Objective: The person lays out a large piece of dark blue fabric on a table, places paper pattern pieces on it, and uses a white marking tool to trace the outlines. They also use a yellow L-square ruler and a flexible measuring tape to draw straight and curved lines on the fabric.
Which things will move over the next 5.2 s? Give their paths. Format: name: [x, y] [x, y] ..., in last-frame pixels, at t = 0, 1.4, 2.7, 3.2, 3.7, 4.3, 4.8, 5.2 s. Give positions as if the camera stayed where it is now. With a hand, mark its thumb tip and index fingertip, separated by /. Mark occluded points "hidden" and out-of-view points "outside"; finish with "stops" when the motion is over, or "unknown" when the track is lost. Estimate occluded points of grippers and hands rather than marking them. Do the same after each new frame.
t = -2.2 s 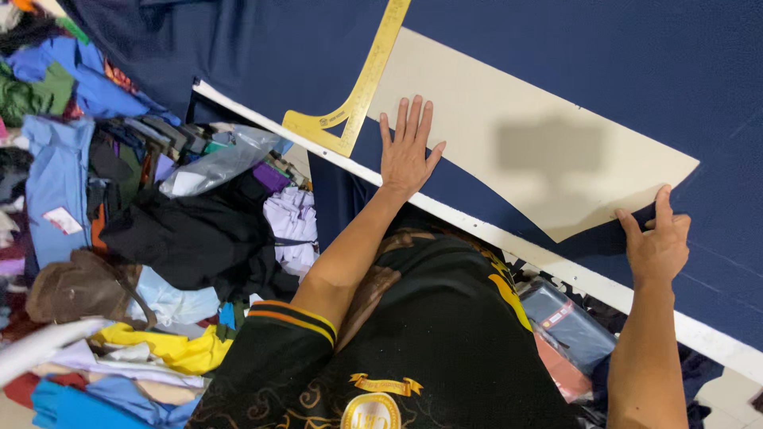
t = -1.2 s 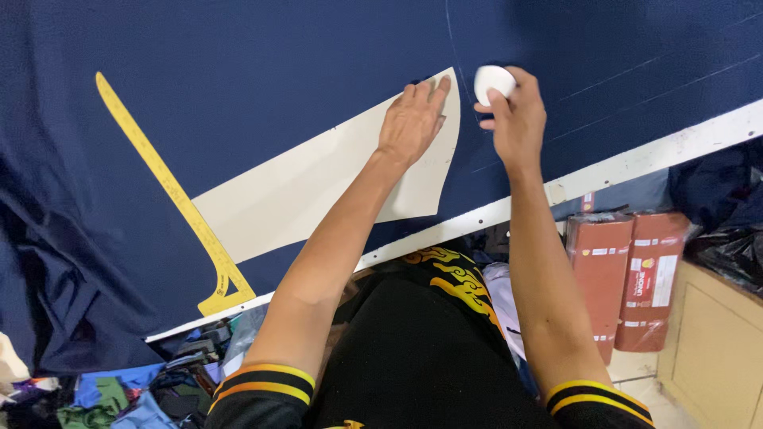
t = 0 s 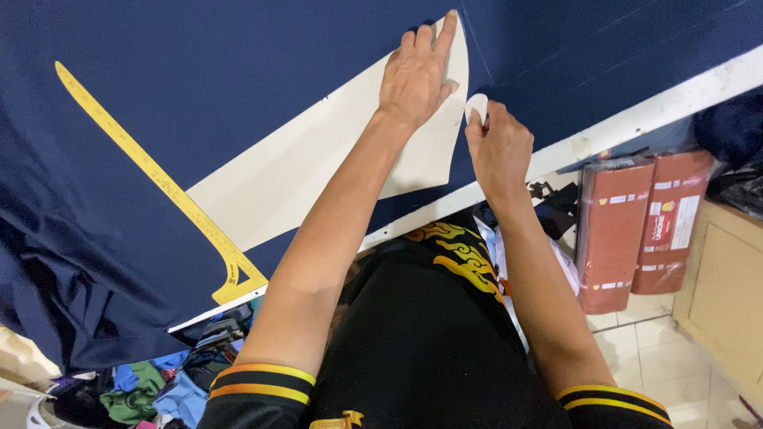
white tailor's chalk: [477, 107] [467, 23] [514, 86] hidden hidden [332, 64] [354, 49] [358, 52]
left hand: [452, 88]/[448, 10] [449, 91]/[445, 15] [454, 88]/[450, 22] [456, 87]/[454, 14] [455, 76]/[441, 20] [371, 126]/[340, 85] [376, 127]/[343, 83] [379, 128]/[345, 82]
right hand: [473, 113]/[484, 110] [475, 14]/[493, 37] [511, 97]/[517, 91] [486, 10]/[498, 11] outside [340, 65]/[338, 58] [367, 45]/[363, 41] [359, 57]/[375, 56]

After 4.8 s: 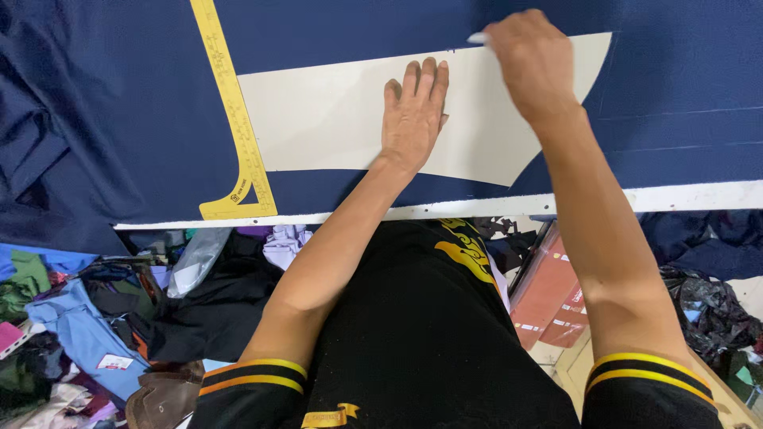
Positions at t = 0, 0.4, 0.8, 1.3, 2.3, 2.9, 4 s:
white tailor's chalk: [479, 38] [469, 41] [465, 35] [421, 130] [267, 172] [270, 175] [495, 193]
left hand: [443, 118]/[440, 62] [444, 120]/[441, 63] [441, 120]/[441, 63] [323, 124]/[335, 98] [298, 132]/[327, 104] [296, 139]/[331, 106] [277, 144]/[325, 121]
right hand: [493, 41]/[492, 35] [467, 47]/[483, 53] [464, 35]/[478, 43] [413, 131]/[421, 123] [281, 178]/[270, 167] [284, 180]/[275, 169] [507, 200]/[506, 196]

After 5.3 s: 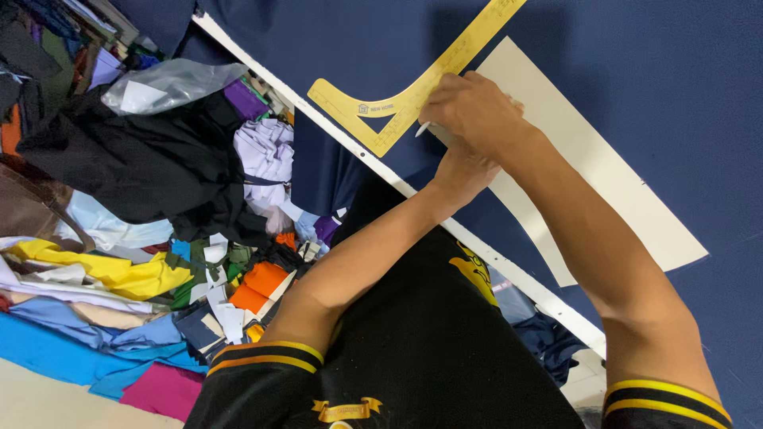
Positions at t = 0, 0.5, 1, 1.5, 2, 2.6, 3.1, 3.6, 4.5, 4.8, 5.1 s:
cream and white paper sleeve pattern: [570, 173] [570, 173] [570, 173] [570, 173] [570, 173] [576, 203] [691, 181] [641, 154] [652, 138] [656, 125] [660, 122]
white tailor's chalk: [423, 129] [461, 87] [484, 62] [508, 35] [653, 170] [699, 314] [657, 315] hidden hidden [617, 263] [619, 264]
left hand: [498, 150]/[513, 122] [502, 158]/[520, 131] [501, 156]/[517, 130] [491, 159]/[513, 133] [530, 147]/[548, 132] [571, 143]/[593, 126] [602, 158]/[644, 165] [531, 135]/[576, 133] [546, 140]/[593, 113] [570, 123]/[588, 78] [572, 124]/[592, 79]
right hand: [445, 120]/[428, 117] [483, 84]/[468, 78] unknown

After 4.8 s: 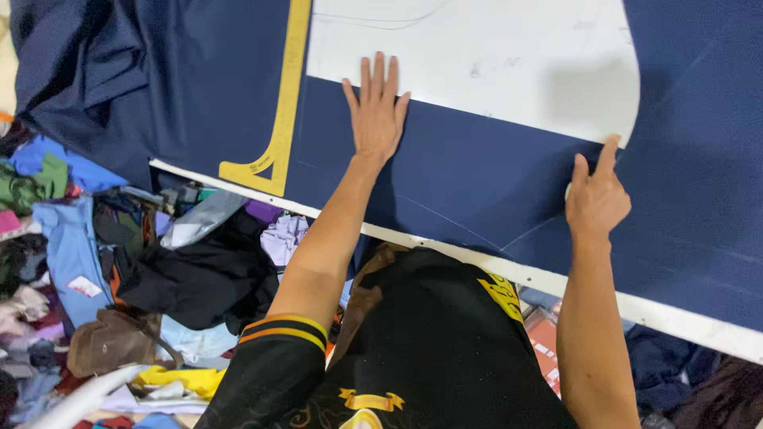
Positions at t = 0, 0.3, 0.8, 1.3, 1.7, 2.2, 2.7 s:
cream and white paper sleeve pattern: [477, 54] [481, 50] [486, 50] [480, 60] [484, 62] [489, 66] [487, 57]
left hand: [409, 92]/[393, 55] [412, 92]/[397, 53] [416, 91]/[399, 54] [406, 100]/[390, 61] [403, 103]/[384, 65] [400, 103]/[383, 66] [506, 110]/[512, 68]

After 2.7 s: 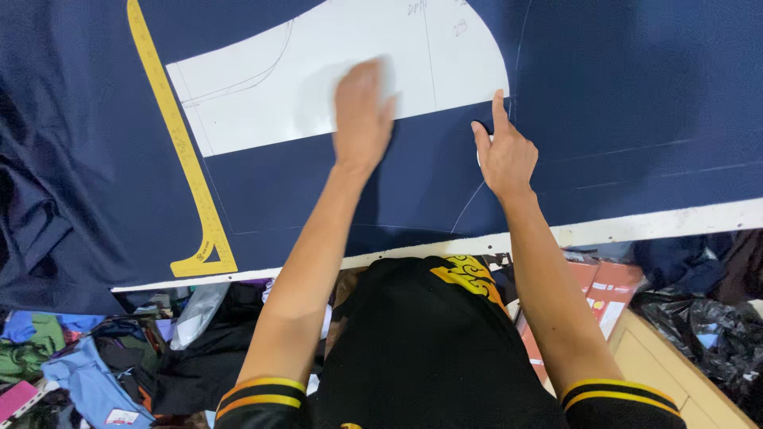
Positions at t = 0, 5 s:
left hand: [388, 102]/[372, 65] [449, 62]/[435, 0]
right hand: [475, 127]/[501, 95] [493, 9]/[504, 21]

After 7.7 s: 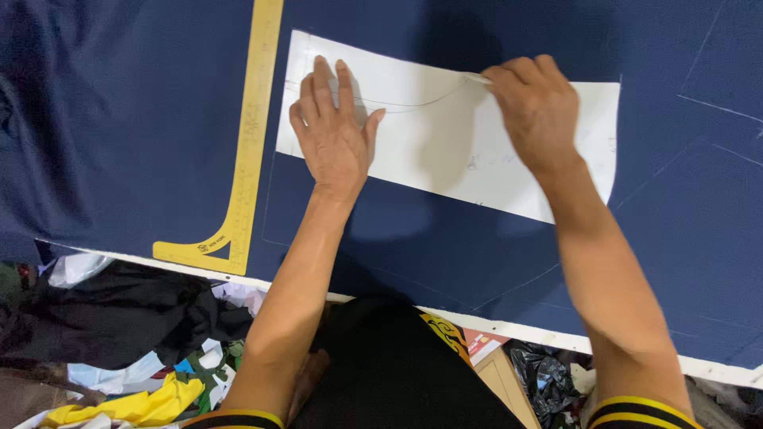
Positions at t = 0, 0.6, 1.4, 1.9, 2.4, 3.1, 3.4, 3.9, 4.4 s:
cream and white paper sleeve pattern: [459, 133] [459, 133] [459, 133] [459, 133] [459, 133] [469, 131] outside outside outside
white tailor's chalk: [477, 79] [665, 83] [274, 129] [288, 44] outside [645, 248] [652, 279] [633, 240] hidden
yellow L-square ruler: [254, 113] [254, 113] [254, 113] [254, 113] [254, 113] [254, 113] [254, 113] [254, 113] [209, 145]
left hand: [381, 111]/[337, 64] [378, 115]/[333, 66] [378, 96]/[354, 58] [398, 99]/[371, 66] [396, 103]/[353, 53] [386, 156]/[418, 119] outside outside [256, 160]/[206, 135]
right hand: [492, 81]/[491, 76] [678, 88]/[682, 87] [292, 113]/[275, 116] [301, 84]/[291, 84] outside [634, 251]/[639, 245] [641, 287]/[667, 284] [660, 241]/[654, 229] outside

